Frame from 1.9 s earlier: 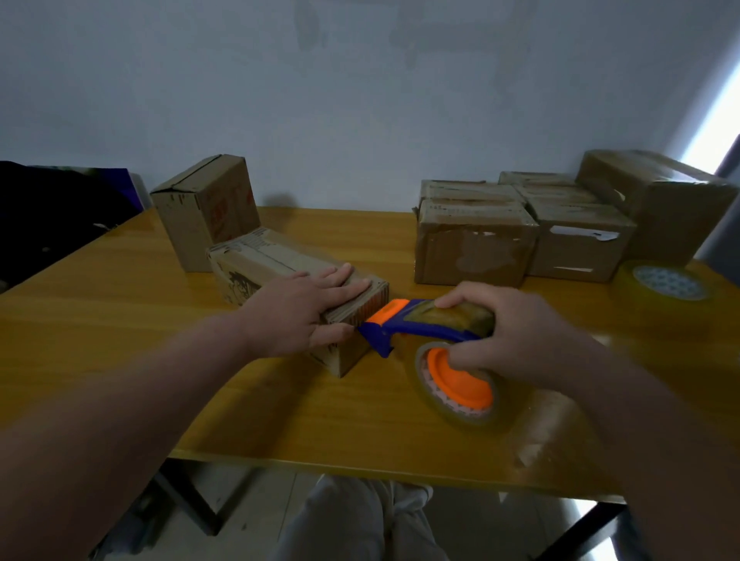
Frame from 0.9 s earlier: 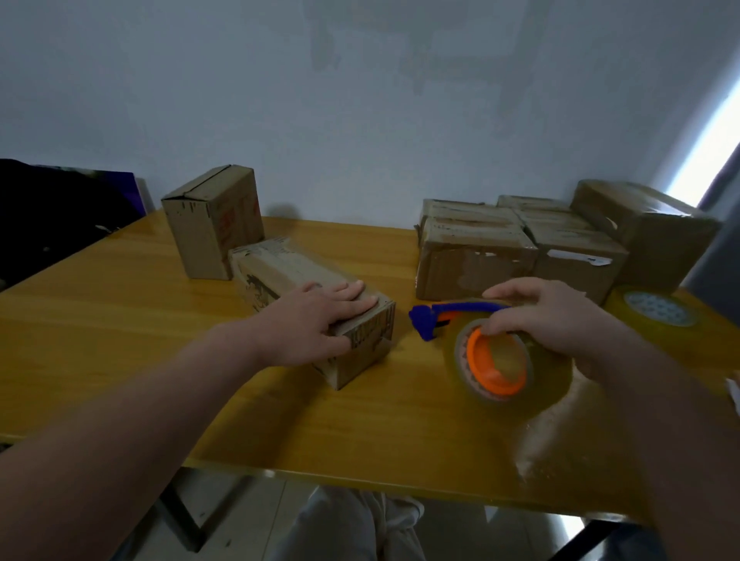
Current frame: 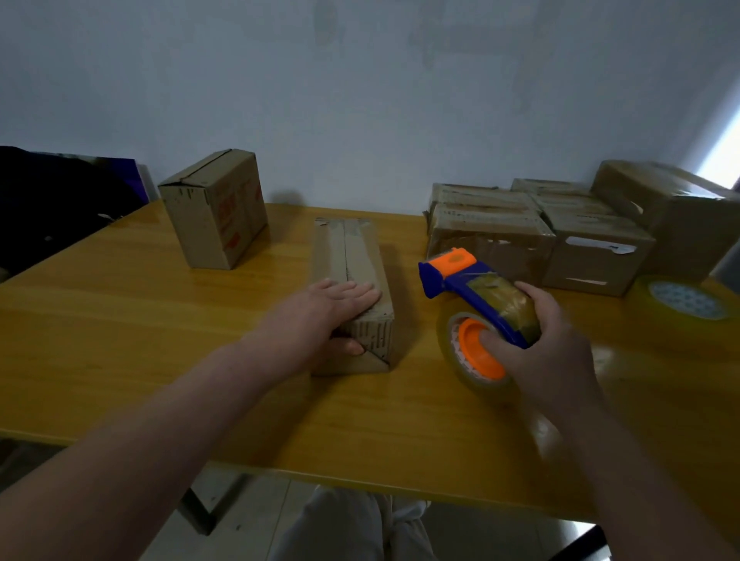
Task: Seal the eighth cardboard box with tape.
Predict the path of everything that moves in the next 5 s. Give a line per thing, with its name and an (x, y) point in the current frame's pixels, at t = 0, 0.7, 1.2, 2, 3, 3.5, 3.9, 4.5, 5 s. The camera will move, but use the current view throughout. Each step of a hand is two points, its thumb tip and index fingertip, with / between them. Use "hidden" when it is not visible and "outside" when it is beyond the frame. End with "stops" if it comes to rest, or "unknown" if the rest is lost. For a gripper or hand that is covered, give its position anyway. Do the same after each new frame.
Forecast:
long narrow cardboard box: (351, 295) (358, 303) (358, 303) (358, 303) (358, 303) (351, 309) (357, 307) (357, 304) (372, 310)
blue and orange tape dispenser: (480, 318) (504, 334) (475, 362) (479, 365) (452, 381) (455, 392) (464, 391) (476, 397) (531, 417)
left hand: (368, 335)/(390, 273) (399, 279)/(376, 246) (370, 295)/(370, 311) (294, 289)/(291, 309) (293, 313)/(291, 334) (294, 304)/(297, 288) (350, 331)/(360, 278) (372, 370)/(394, 295) (376, 363)/(396, 292)
right hand: (478, 328)/(512, 275) (504, 373)/(524, 310) (471, 394)/(481, 296) (493, 393)/(471, 306) (475, 398)/(455, 315) (471, 399)/(455, 314) (472, 399)/(456, 314) (478, 402)/(461, 321) (497, 403)/(469, 326)

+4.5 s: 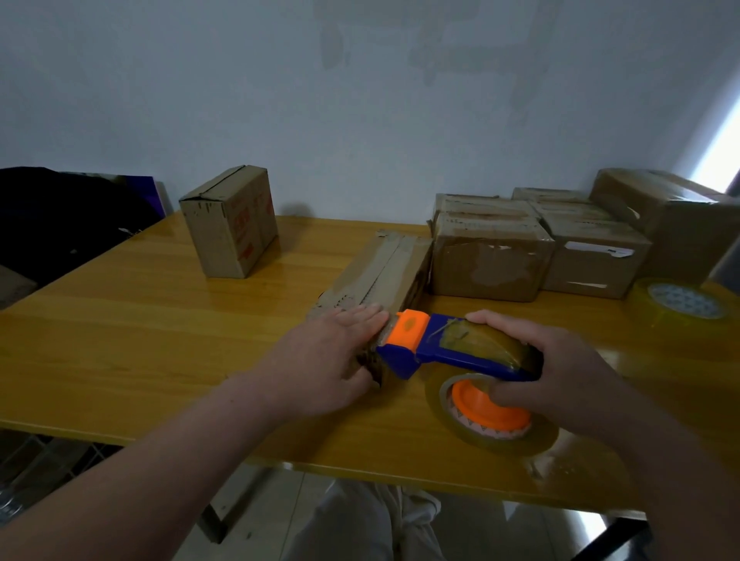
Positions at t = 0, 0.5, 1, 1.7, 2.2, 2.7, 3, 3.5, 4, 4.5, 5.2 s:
long narrow cardboard box: (368, 301) (381, 307) (377, 304) (366, 305) (354, 308) (328, 247) (342, 229) (372, 225) stops
blue and orange tape dispenser: (472, 370) (514, 382) (491, 387) (530, 352) (505, 343) stops
left hand: (382, 367)/(401, 297) (385, 360)/(402, 294) (371, 335)/(404, 288) (375, 328)/(401, 286) (372, 334)/(397, 298) (345, 186)/(364, 185) (353, 149)/(352, 115) (380, 192)/(396, 176) (394, 208)/(407, 189) (359, 179)/(333, 147) (371, 188)/(368, 124)
right hand: (481, 395)/(463, 318) (498, 394)/(470, 323) (478, 374)/(449, 339) (505, 360)/(509, 305) (390, 387)/(386, 320) (366, 320)/(410, 181) (347, 277)/(392, 154) (428, 183)/(414, 167) (418, 172)/(414, 172) (441, 140)/(440, 205) (411, 143)/(391, 122)

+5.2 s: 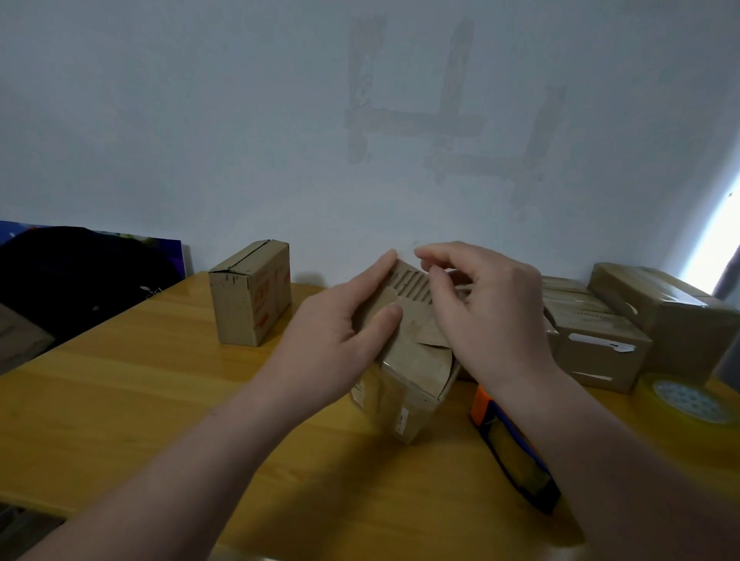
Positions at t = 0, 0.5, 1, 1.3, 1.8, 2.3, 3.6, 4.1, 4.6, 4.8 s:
long narrow cardboard box: (405, 349) (395, 350) (387, 418) (394, 430) (397, 430) (399, 423) (406, 424) (408, 419) (384, 421) (376, 431)
blue and orange tape dispenser: (520, 452) (520, 452) (520, 452) (520, 452) (520, 452) (520, 452) (520, 452) (520, 452) (547, 454) (538, 444)
left hand: (399, 298)/(398, 242) (386, 294)/(392, 257) (362, 401)/(360, 400) (378, 454)/(369, 457) (392, 403)/(412, 413) (386, 525)/(428, 457) (382, 521)/(435, 467) (443, 477)/(446, 428) (400, 459)/(406, 368) (328, 464)/(387, 371)
right hand: (434, 259)/(418, 242) (421, 263)/(435, 238) (415, 352)/(388, 345) (411, 408)/(393, 411) (427, 404)/(401, 393) (434, 393)/(405, 391) (441, 375)/(406, 384) (458, 398)/(443, 376) (511, 453)/(519, 402) (505, 429)/(514, 394)

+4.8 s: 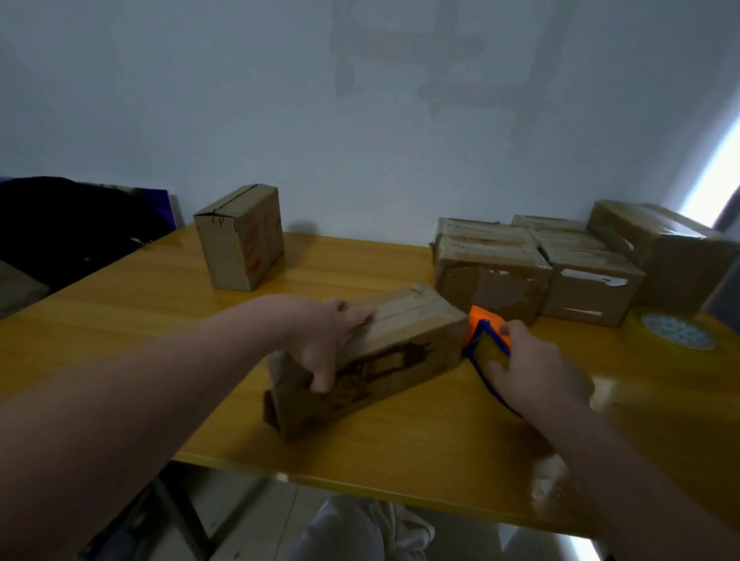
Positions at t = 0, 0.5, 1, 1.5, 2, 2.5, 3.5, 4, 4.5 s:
long narrow cardboard box: (364, 359) (369, 346) (372, 324) (368, 319) stops
blue and orange tape dispenser: (517, 359) (493, 345) (482, 338) (484, 345) (477, 340) (466, 343) (488, 342) (471, 346) (468, 360)
left hand: (318, 388)/(375, 305) (352, 308)/(375, 284) (371, 344)/(408, 310) (355, 338)/(393, 302) (383, 284)/(380, 288) (393, 308)/(397, 313) (317, 317)/(312, 321) (315, 320)/(309, 332) (314, 337)/(314, 352)
right hand: (490, 356)/(501, 324) (490, 314)/(491, 299) (481, 311)/(485, 293) (473, 349)/(495, 297) (482, 370)/(489, 299) (470, 375)/(476, 297) (501, 360)/(464, 291) (489, 364)/(450, 299) (485, 382)/(454, 309)

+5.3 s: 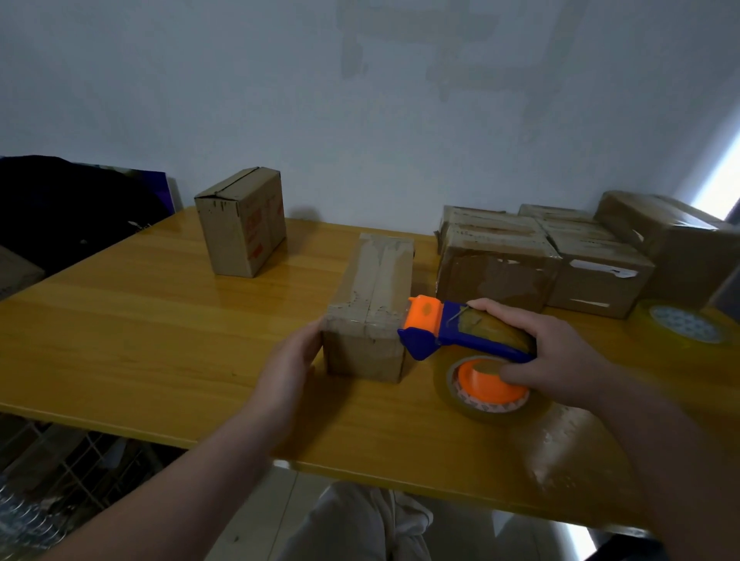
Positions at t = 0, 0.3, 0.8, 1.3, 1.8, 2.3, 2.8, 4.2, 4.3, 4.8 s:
long narrow cardboard box: (372, 308) (359, 305) (361, 303) (365, 303) (366, 303) (363, 303) (362, 304) (384, 264) (381, 281) (390, 285)
blue and orange tape dispenser: (478, 353) (446, 351) (446, 353) (481, 365) (465, 371) (464, 377) (492, 384) (498, 350) stops
left hand: (319, 322)/(339, 315) (333, 324)/(315, 268) (366, 354)/(380, 287) (361, 346)/(383, 294) (357, 331)/(385, 293) (359, 323)/(384, 289) (360, 324)/(382, 289) (404, 125)/(406, 114) (417, 154)/(417, 170) (432, 166)/(438, 185)
right hand: (491, 374)/(463, 301) (457, 370)/(437, 298) (449, 369)/(435, 299) (475, 388)/(461, 305) (458, 371)/(428, 313) (459, 367)/(425, 334) (473, 372)/(449, 326) (378, 226)/(414, 162) (387, 215)/(417, 167) (453, 195)/(430, 201)

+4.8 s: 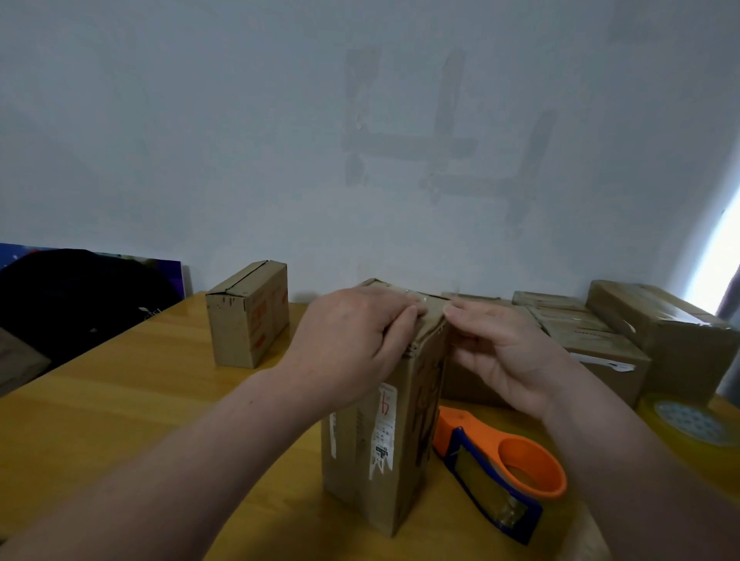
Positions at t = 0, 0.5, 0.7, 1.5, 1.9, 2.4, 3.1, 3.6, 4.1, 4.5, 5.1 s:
long narrow cardboard box: (385, 405) (383, 403) (383, 403) (381, 402) (381, 404) (364, 340) (374, 432) (376, 429) stops
left hand: (419, 301)/(428, 308) (418, 304)/(427, 313) (418, 302)/(423, 314) (401, 298)/(364, 265) (395, 291)/(386, 271) (346, 313)/(346, 268) (341, 447)/(335, 447) (329, 404)/(364, 408) (327, 406)/(363, 415) (322, 399)/(360, 412) (330, 406)/(364, 416)
right hand: (442, 317)/(422, 319) (424, 300)/(420, 312) (431, 283)/(425, 315) (393, 283)/(387, 261) (395, 284)/(389, 255) (362, 319)/(336, 268) (391, 474)/(372, 407) (383, 536)/(366, 433) (393, 542)/(360, 464) (362, 503)/(339, 430) (384, 532)/(348, 459)

